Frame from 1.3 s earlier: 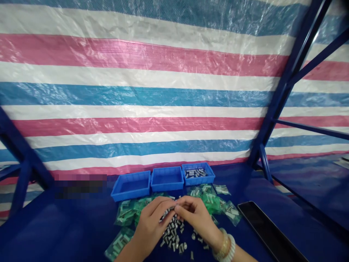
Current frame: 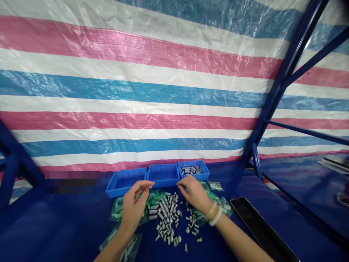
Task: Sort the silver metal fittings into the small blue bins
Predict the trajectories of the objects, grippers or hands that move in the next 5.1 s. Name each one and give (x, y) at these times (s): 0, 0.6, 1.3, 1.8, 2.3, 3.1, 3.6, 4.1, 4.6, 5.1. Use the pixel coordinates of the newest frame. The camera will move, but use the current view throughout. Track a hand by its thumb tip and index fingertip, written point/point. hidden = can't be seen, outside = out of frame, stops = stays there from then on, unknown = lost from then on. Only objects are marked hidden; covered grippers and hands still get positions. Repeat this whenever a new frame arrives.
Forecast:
silver cylindrical fitting: hidden (172, 192) (178, 197) (191, 169) hidden hidden hidden hidden hidden hidden
silver cylindrical fitting: hidden hidden hidden hidden hidden hidden (164, 203) (178, 205) (183, 203) hidden
left hand: (149, 188)/(152, 186) (154, 193)/(158, 190) (171, 212)/(174, 199) (159, 201)/(167, 194) (145, 210)/(149, 212) (148, 205)/(151, 209) (162, 203)/(166, 203) (171, 211)/(176, 209) (170, 214)/(177, 211) (147, 185)/(148, 171)
right hand: (181, 186)/(177, 186) (176, 192)/(173, 193) (179, 200)/(182, 200) (192, 172)/(187, 165) (195, 178)/(187, 175) (189, 184)/(183, 183) (176, 196)/(171, 200) (176, 210)/(177, 206) (176, 207)/(183, 202) (197, 173)/(194, 167)

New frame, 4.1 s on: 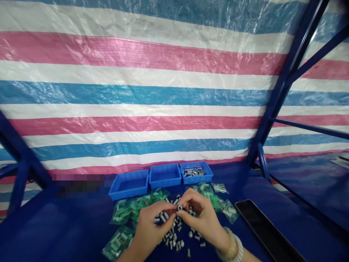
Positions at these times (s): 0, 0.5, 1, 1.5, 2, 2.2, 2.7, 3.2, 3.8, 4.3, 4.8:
silver cylindrical fitting: (156, 221) (156, 221) (156, 221) (156, 221) (156, 221) (155, 221) (168, 208) (175, 216) (193, 171) hidden hidden
left hand: (172, 214)/(177, 213) (171, 218)/(178, 215) (149, 187)/(150, 173) (152, 188)/(153, 184) (154, 205)/(155, 204) (154, 223)/(153, 223) (167, 208)/(168, 211) (178, 216)/(178, 211) (159, 201)/(164, 204) (155, 198)/(159, 199) (160, 202)/(165, 204)
right hand: (177, 214)/(178, 210) (178, 211)/(184, 205) (200, 175)/(197, 168) (199, 182)/(192, 177) (195, 186)/(188, 181) (191, 189)/(185, 188) (170, 210)/(170, 210) (177, 216)/(173, 214) (193, 177)/(191, 171) (178, 201)/(174, 204) (181, 203)/(179, 200)

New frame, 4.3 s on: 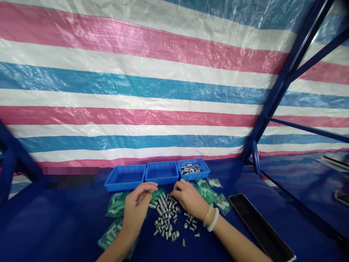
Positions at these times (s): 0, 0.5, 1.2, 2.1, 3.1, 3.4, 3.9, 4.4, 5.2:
silver cylindrical fitting: hidden (176, 195) (173, 190) (185, 174) hidden hidden hidden hidden hidden
silver cylindrical fitting: hidden hidden hidden hidden (171, 206) (171, 202) (175, 203) (182, 179) hidden
left hand: (151, 192)/(155, 192) (156, 196)/(161, 197) (164, 203)/(168, 193) (161, 205)/(165, 202) (159, 201)/(163, 198) (160, 201)/(163, 197) (171, 215)/(174, 199) (161, 210)/(164, 212) (153, 210)/(161, 210)
right hand: (174, 195)/(169, 198) (177, 197)/(175, 194) (177, 193)/(174, 190) (186, 174)/(183, 172) (173, 207)/(172, 206) (174, 203)/(173, 203) (172, 205)/(173, 203) (183, 180)/(180, 178) (192, 178)/(185, 177)

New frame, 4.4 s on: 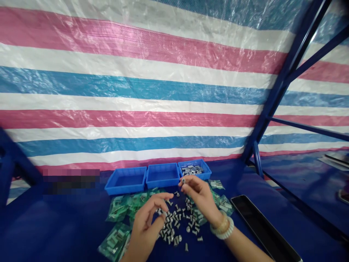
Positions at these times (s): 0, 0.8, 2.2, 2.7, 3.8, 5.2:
left hand: (163, 214)/(165, 215) (154, 214)/(162, 214) (168, 206)/(170, 200) (158, 205)/(167, 208) (167, 204)/(171, 204) (161, 204)/(170, 205)
right hand: (184, 183)/(181, 180) (193, 180)/(186, 179) (176, 198)/(179, 196) (195, 175)/(192, 170) (174, 204)/(172, 201) (192, 178)/(188, 172)

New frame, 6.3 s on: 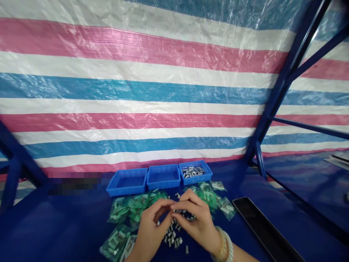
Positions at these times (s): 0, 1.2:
left hand: (173, 211)/(176, 208) (151, 201)/(158, 201)
right hand: (175, 212)/(171, 208) (192, 179)/(190, 169)

